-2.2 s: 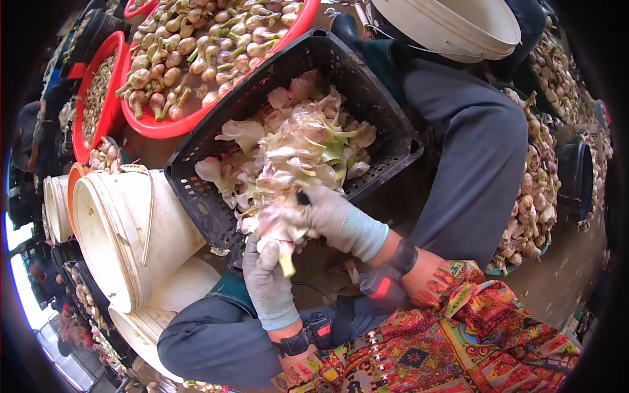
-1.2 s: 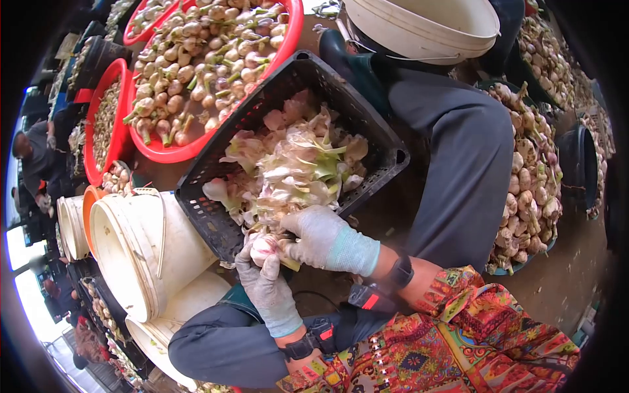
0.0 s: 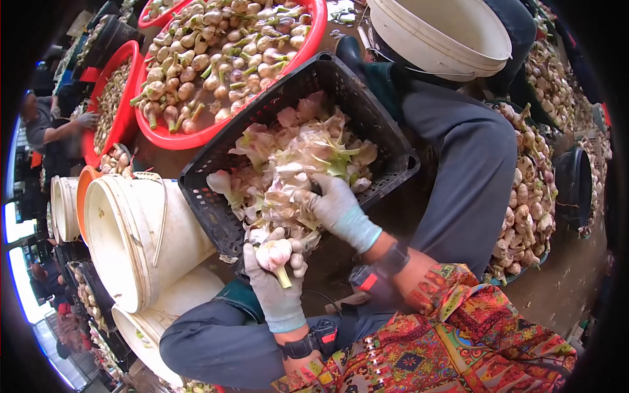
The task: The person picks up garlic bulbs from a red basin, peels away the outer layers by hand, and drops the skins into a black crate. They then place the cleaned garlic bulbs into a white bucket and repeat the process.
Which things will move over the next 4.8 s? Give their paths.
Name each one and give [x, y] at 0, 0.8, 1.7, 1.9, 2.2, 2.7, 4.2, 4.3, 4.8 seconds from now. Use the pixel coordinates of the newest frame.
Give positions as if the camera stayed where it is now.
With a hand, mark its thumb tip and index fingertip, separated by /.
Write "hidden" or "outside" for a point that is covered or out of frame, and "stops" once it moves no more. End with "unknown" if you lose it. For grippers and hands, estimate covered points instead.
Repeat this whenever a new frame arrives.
white garlic bulb with green stem: hidden hidden [239, 180] [269, 251] [277, 261] [276, 264] [284, 241] [284, 244] [277, 240]
left hand: [243, 246]/[279, 231] [127, 145]/[144, 135] [257, 187]/[232, 165] [255, 246]/[258, 229] [254, 244]/[269, 241] [262, 248]/[276, 250] [270, 247]/[271, 231] [265, 251]/[272, 229] [276, 249]/[268, 233]
right hand: [296, 194]/[300, 189] [302, 207]/[307, 203] [305, 209]/[287, 169] [299, 254]/[274, 217] [301, 263]/[275, 237] [294, 257]/[297, 251] [300, 221]/[304, 212] [308, 200]/[312, 192] [298, 241]/[303, 230]

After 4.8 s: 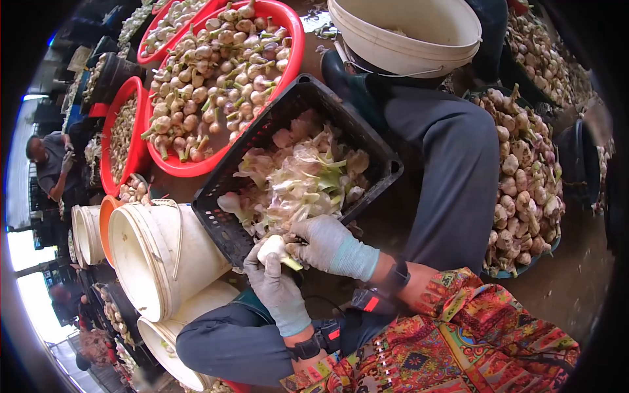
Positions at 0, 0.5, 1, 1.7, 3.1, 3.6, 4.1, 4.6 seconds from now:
garlic bulb with bright green stem: hidden hidden hidden hidden [273, 261] [282, 258] [260, 259] [277, 248]
left hand: [269, 256]/[264, 244] [270, 248]/[275, 234] [249, 260]/[265, 237] [189, 130]/[191, 126] [250, 267]/[265, 254] [268, 261]/[269, 242] [251, 271]/[250, 249] [278, 257]/[269, 241]
right hand: [290, 249]/[295, 239] [292, 232]/[282, 218] [296, 216]/[297, 203] [295, 223]/[298, 217] [289, 252]/[292, 260] [288, 247]/[283, 236] [305, 216]/[305, 204] [290, 242]/[297, 229]

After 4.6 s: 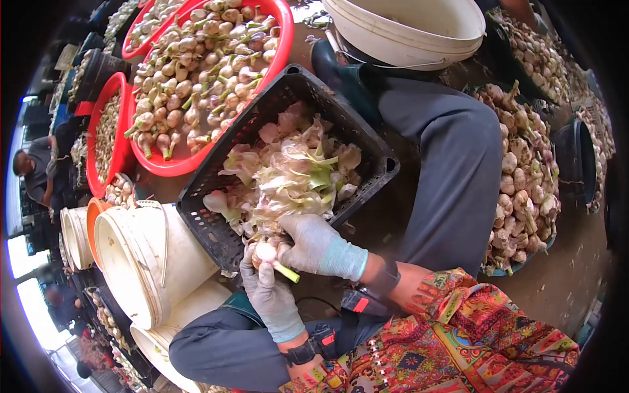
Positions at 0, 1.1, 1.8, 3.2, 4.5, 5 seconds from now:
garlic bulb with bright green stem: [266, 254] [256, 259] [260, 263] [249, 253] [261, 249] [262, 248]
small black-handled knife: hidden hidden hidden [283, 239] hidden [303, 195]
left hand: [267, 265]/[257, 247] [267, 267]/[244, 258] [271, 273]/[249, 264] [242, 272]/[241, 245] [254, 274]/[262, 257] [252, 264]/[263, 251]
right hand: [280, 248]/[287, 233] [280, 261]/[268, 247] [280, 260]/[288, 255] [267, 259]/[270, 244] [303, 190]/[296, 181] [288, 201]/[289, 190]

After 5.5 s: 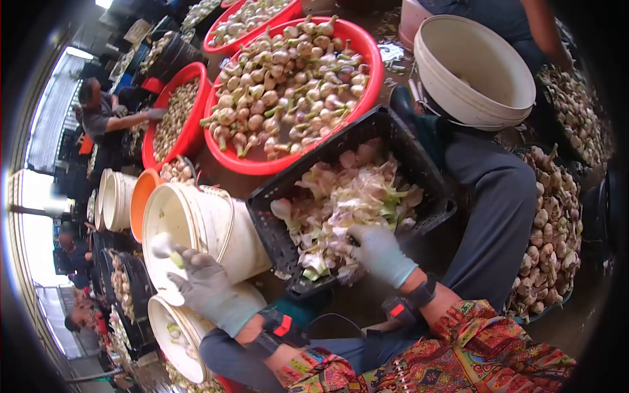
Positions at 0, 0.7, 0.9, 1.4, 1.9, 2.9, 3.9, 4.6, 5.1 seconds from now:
large garlic bulb with long stem: hidden [276, 140] [289, 115] [328, 252] [336, 269] [302, 273] [330, 255] [330, 260] [157, 317]
small black-handled knife: [352, 241] hidden hidden hidden hidden hidden [358, 234] [369, 218] hidden
left hand: [168, 271]/[174, 245] [287, 135]/[284, 142] [291, 115]/[289, 112] [323, 249]/[319, 242] [327, 267]/[323, 261] [284, 282]/[293, 261] [330, 272]/[325, 260] [328, 273]/[332, 259] [167, 328]/[164, 307]
right hand: [347, 247]/[353, 239] [357, 226]/[358, 222] [354, 216]/[352, 202] [350, 264]/[342, 238] [357, 267]/[361, 258] [366, 234]/[367, 219] [346, 241]/[345, 232] [356, 222]/[358, 223] [353, 241]/[352, 228]

